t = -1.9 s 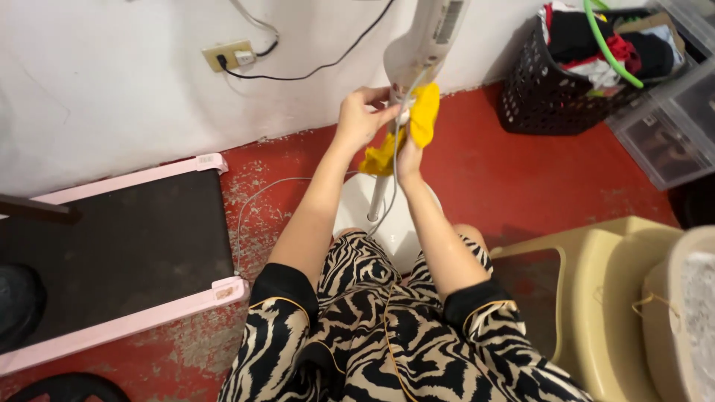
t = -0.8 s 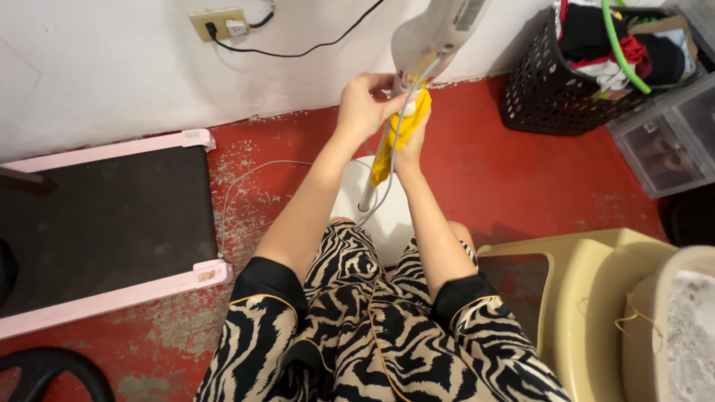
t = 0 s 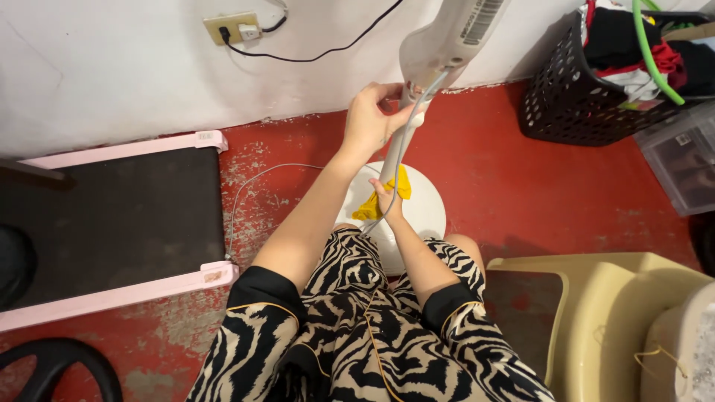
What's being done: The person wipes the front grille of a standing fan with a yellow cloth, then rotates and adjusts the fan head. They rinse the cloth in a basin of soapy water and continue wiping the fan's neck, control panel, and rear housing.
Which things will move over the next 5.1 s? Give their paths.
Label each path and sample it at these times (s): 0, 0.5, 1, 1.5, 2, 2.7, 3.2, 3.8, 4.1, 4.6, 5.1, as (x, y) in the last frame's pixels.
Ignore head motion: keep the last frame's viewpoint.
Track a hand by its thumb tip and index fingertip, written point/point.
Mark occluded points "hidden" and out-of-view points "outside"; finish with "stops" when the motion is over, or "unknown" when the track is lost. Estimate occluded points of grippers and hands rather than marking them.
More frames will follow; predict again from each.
yellow cloth: (385, 194) (415, 145) (412, 157) (415, 175) (557, 59) (591, 71) (560, 121) (525, 88) (531, 85) (527, 72) (527, 69)
left hand: (423, 109)/(406, 89) (422, 105)/(406, 88) (423, 108)/(408, 90) (424, 107)/(408, 89) (433, 124)/(417, 87) (433, 132)/(422, 101) (398, 97)/(395, 84) outside outside outside outside
right hand: (371, 177)/(378, 178) (395, 133)/(398, 130) (390, 141)/(395, 136) (397, 166)/(401, 163) outside/(569, 2) outside outside/(624, 4) outside outside outside outside

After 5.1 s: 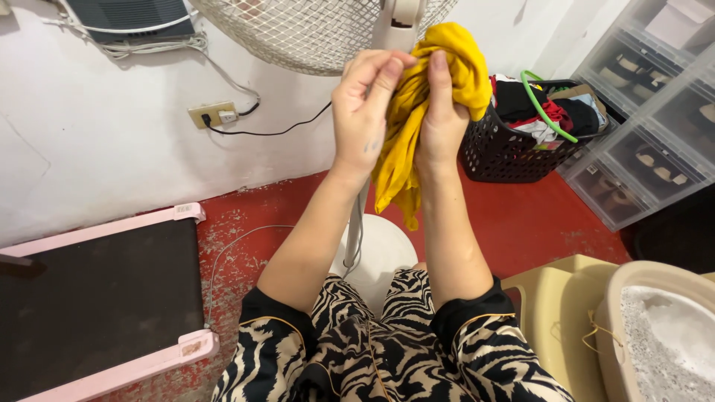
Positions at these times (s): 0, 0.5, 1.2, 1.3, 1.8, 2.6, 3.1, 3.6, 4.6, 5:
yellow cloth: (413, 112) (432, 108) (429, 89) (422, 93) (422, 29) (414, 35) (409, 40) (418, 63) (408, 55) (427, 53)
left hand: (392, 63)/(406, 61) (407, 127)/(392, 92) (383, 64)/(386, 46) (377, 70)/(388, 50) (383, 41)/outside (379, 38)/outside (375, 56)/outside (372, 70)/outside (354, 83)/(309, 10) (359, 83)/(312, 10)
right hand: (441, 61)/(435, 53) (469, 50)/(447, 47) (394, 91)/(407, 64) (381, 91)/(409, 57) (399, 16)/outside (384, 24)/outside (383, 28)/outside (384, 44)/(400, 23) (372, 38)/(382, 10) (394, 32)/(399, 16)

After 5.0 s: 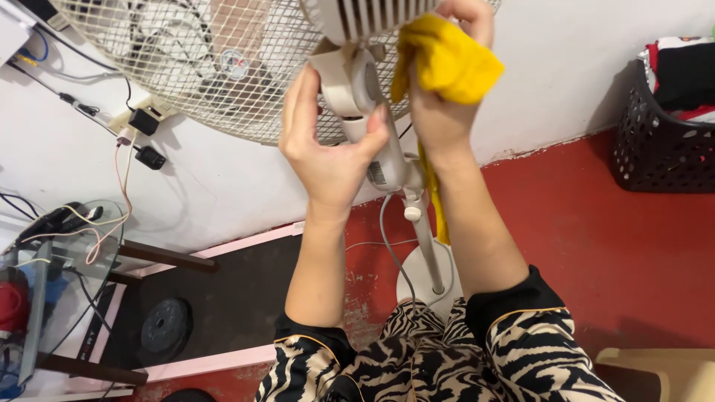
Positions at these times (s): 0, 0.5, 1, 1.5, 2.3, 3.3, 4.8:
yellow cloth: (447, 65) (417, 79) (410, 82) (419, 55) (409, 71) (421, 71) (445, 207)
left hand: (377, 112)/(314, 67) (376, 108)/(317, 61) (377, 108)/(315, 63) (372, 100)/(306, 62) (372, 102)/(308, 63) (376, 115)/(310, 72) (416, 214)/(420, 185)
right hand: (406, 53)/(404, 39) (373, 72)/(391, 24) (377, 70)/(384, 32) (383, 53)/(393, 21) (378, 68)/(382, 28) (386, 59)/(396, 28) (451, 163)/(432, 157)

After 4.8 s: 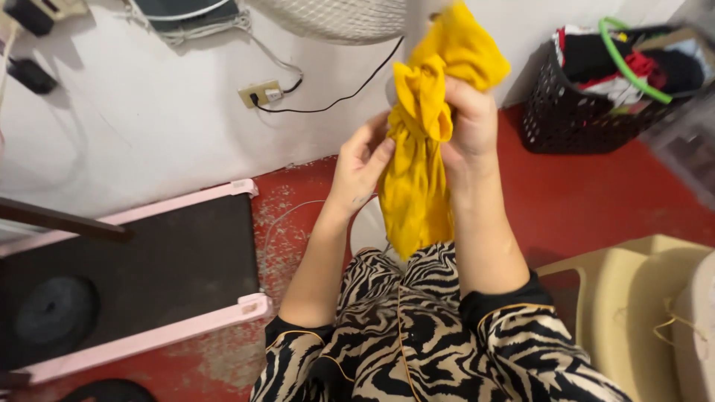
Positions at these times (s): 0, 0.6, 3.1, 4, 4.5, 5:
yellow cloth: (425, 128) (435, 143) (471, 83) (466, 92) (474, 81) (467, 140)
white standing fan: (409, 47) (409, 47) outside outside (464, 11) (436, 54)
left hand: (392, 140)/(394, 113) (417, 151)/(390, 111) outside outside unknown
right hand: (441, 77)/(424, 70) (440, 128)/(449, 132) (477, 26)/(491, 20) (478, 39)/(494, 26) (476, 29)/(500, 11) (478, 39)/(487, 19)

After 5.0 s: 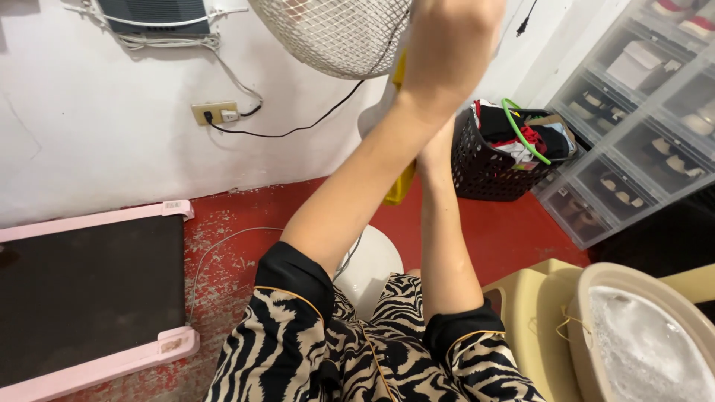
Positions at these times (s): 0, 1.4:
yellow cloth: (402, 179) (521, 28)
white standing fan: (385, 95) (398, 65)
left hand: outside/(488, 3) (424, 83)/(373, 43)
right hand: (414, 95)/(420, 81) (505, 6)/outside

